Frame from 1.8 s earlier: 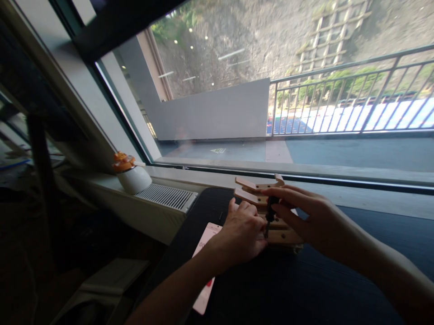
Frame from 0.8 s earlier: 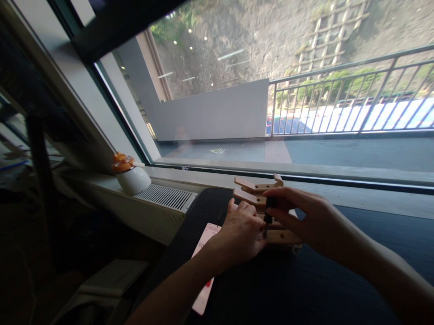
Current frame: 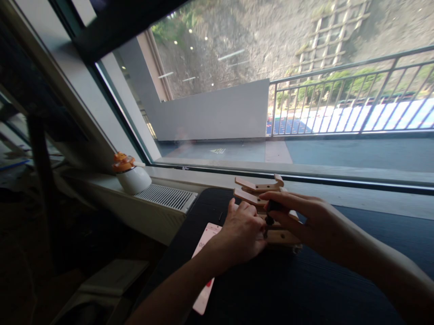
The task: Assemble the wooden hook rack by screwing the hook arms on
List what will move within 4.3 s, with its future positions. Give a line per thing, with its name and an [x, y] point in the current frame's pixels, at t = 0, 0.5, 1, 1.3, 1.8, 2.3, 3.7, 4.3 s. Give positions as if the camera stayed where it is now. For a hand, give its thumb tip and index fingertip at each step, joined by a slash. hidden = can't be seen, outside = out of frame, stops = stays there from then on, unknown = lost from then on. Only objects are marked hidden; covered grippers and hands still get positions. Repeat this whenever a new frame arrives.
left hand: [267, 242]/[266, 231] [266, 241]/[268, 231] [267, 242]/[266, 232] [266, 244]/[267, 234] [256, 238]/[255, 222] [254, 241]/[255, 232] [254, 241]/[254, 233] [254, 242]/[254, 225]
right hand: [272, 212]/[256, 196] [269, 213]/[254, 198] [271, 209]/[259, 197] [268, 208]/[255, 193] [273, 207]/[256, 191] [274, 206]/[257, 195] [270, 207]/[267, 198] [275, 206]/[261, 198]

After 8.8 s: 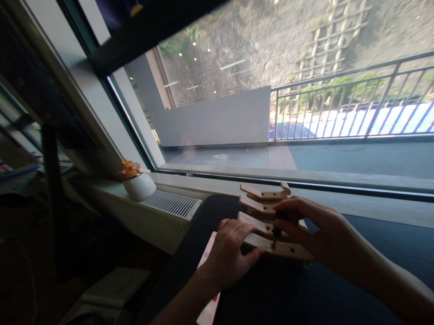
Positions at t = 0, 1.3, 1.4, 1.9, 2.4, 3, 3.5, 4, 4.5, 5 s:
right hand: [276, 219]/[272, 214] [279, 217]/[271, 210] [278, 218]/[274, 211] [285, 217]/[272, 208] [281, 219]/[265, 211] [277, 215]/[272, 207] [281, 220]/[266, 205] [279, 219]/[278, 214] [280, 219]/[267, 209] [276, 215]/[272, 207]

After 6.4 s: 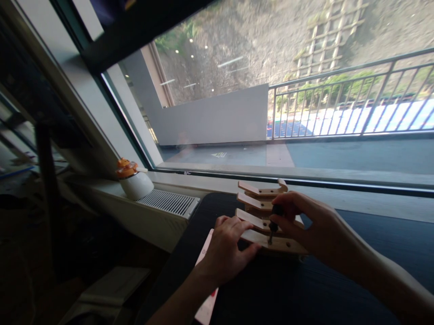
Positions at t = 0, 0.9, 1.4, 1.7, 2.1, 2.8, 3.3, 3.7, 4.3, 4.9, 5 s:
right hand: [273, 214]/[270, 209] [273, 210]/[266, 203] [279, 213]/[261, 200] [274, 212]/[267, 203] [280, 213]/[263, 202] [278, 216]/[262, 209] [276, 215]/[270, 210] [275, 215]/[267, 211] [275, 214]/[270, 208] [281, 219]/[261, 210] [279, 220]/[259, 207]

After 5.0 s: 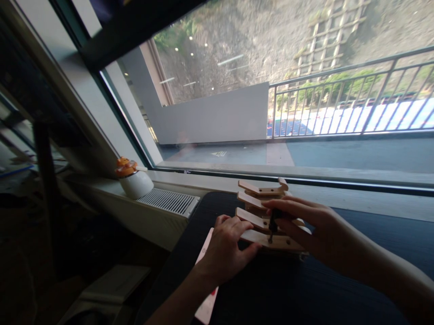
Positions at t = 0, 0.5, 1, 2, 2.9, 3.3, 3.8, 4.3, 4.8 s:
right hand: [280, 219]/[260, 206] [275, 216]/[271, 212] [281, 217]/[263, 203] [279, 214]/[273, 208] [281, 215]/[267, 206] [277, 213]/[274, 208] [280, 214]/[265, 202] stops

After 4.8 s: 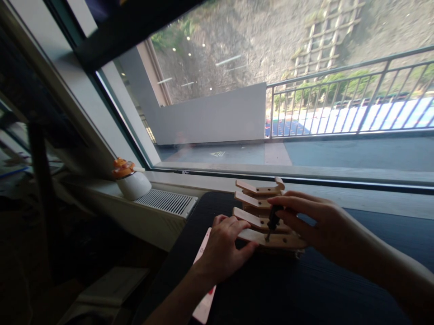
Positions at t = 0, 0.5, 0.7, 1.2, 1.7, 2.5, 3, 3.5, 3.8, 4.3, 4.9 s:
right hand: [279, 211]/[263, 203] [272, 214]/[263, 210] [276, 215]/[259, 206] [280, 209]/[267, 206] [279, 209]/[261, 200] [273, 218]/[255, 211] [269, 219]/[261, 210] [275, 216]/[256, 204] [270, 216]/[259, 208] [274, 220]/[254, 211] [269, 216]/[257, 208]

